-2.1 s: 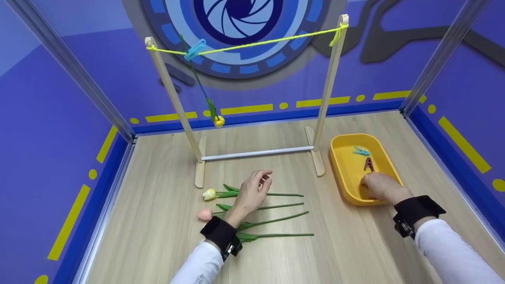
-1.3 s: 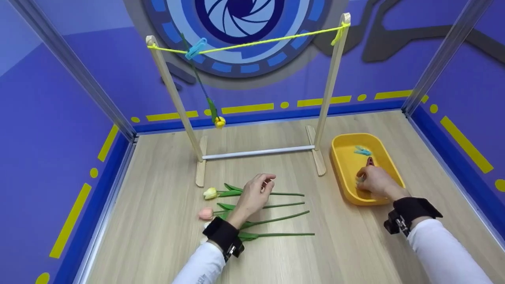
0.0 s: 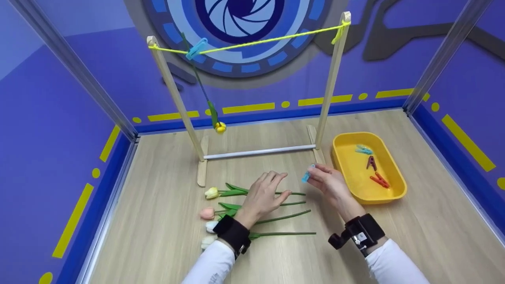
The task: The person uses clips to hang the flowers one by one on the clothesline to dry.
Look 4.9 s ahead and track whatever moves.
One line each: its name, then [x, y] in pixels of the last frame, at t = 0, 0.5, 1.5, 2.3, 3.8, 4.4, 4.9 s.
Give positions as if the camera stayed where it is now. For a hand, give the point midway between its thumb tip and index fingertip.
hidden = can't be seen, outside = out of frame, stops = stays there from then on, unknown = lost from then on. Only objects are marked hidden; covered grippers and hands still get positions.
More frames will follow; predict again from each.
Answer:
blue clothespin: [307, 176] [297, 181] [294, 181] [290, 184] [289, 189] [291, 189] [296, 190]
left hand: [292, 186] [299, 185] [292, 185] [288, 186] [290, 192] [288, 192] [275, 193]
right hand: [313, 169] [305, 173] [302, 180] [301, 185] [299, 194] [298, 195] [303, 196]

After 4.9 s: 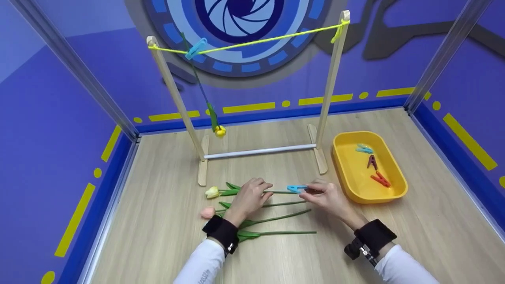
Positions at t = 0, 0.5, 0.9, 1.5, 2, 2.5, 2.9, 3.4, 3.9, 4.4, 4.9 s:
pale yellow tulip: [240, 192] [241, 192] [242, 192] [242, 191] [240, 188] [237, 178] [234, 168] [233, 148] [229, 128] [225, 110] [227, 108]
left hand: [276, 192] [267, 193] [264, 194] [262, 192] [260, 188] [255, 173] [250, 165] [244, 144] [238, 124] [234, 108] [235, 104]

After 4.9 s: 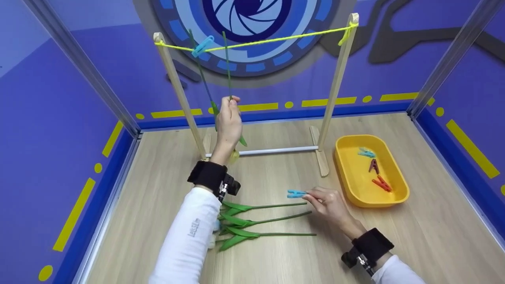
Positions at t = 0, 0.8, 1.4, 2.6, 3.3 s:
blue clothespin: [297, 193] [293, 162] [284, 112] [246, 43] [236, 43]
right hand: [306, 199] [303, 166] [295, 115] [258, 45] [248, 40]

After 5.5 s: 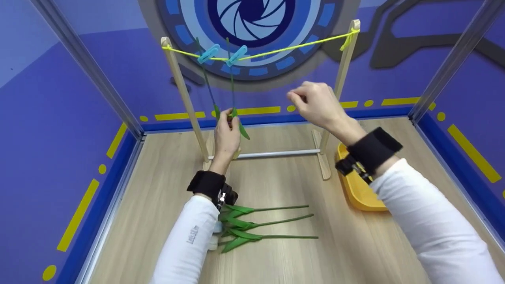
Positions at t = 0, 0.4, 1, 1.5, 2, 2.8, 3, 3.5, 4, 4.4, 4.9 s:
pale yellow tulip: [234, 110] [242, 98] stops
red clothespin: hidden hidden [384, 187] [384, 187] [384, 187] [377, 190] [375, 190] [372, 192] [356, 176] [326, 175] [306, 179]
left hand: [238, 116] [242, 125] [256, 137] [268, 152] [270, 162] [271, 174] [271, 176] [271, 177] [276, 180] [282, 184] [291, 189]
right hand: [291, 102] [321, 124] [356, 141] [370, 170] [375, 182] [371, 187] [372, 189] [365, 185] [353, 170] [328, 169] [310, 173]

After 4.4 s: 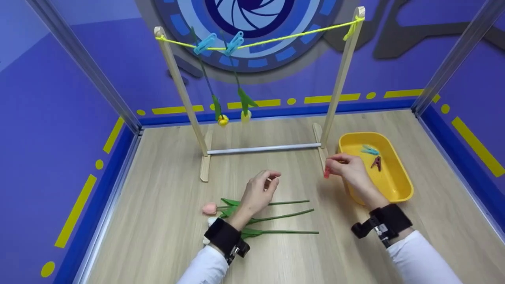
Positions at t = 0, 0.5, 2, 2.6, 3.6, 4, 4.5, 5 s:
red clothespin: [327, 170] [306, 174] [296, 180] [294, 179] [292, 180] [292, 182] [296, 183] [300, 183]
left hand: [282, 179] [291, 184] [296, 186] [294, 183] [293, 184] [293, 186] [293, 186] [284, 192]
right hand: [329, 163] [311, 167] [303, 175] [304, 177] [300, 184] [300, 187] [303, 187] [309, 187]

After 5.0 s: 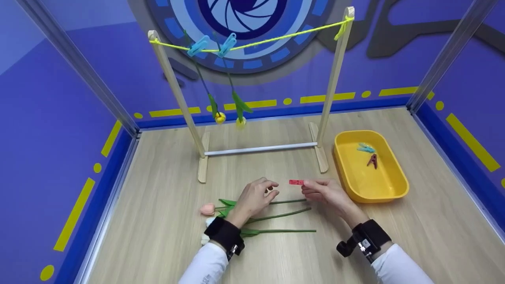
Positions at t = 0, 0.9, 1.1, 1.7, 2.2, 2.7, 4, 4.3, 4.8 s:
pink tulip: [251, 204] [251, 204] [251, 204] [253, 204] [253, 205] [253, 204] [242, 181] [243, 172] [238, 154]
left hand: [281, 191] [264, 205] [264, 206] [262, 206] [265, 208] [262, 206] [254, 175] [255, 166] [249, 150]

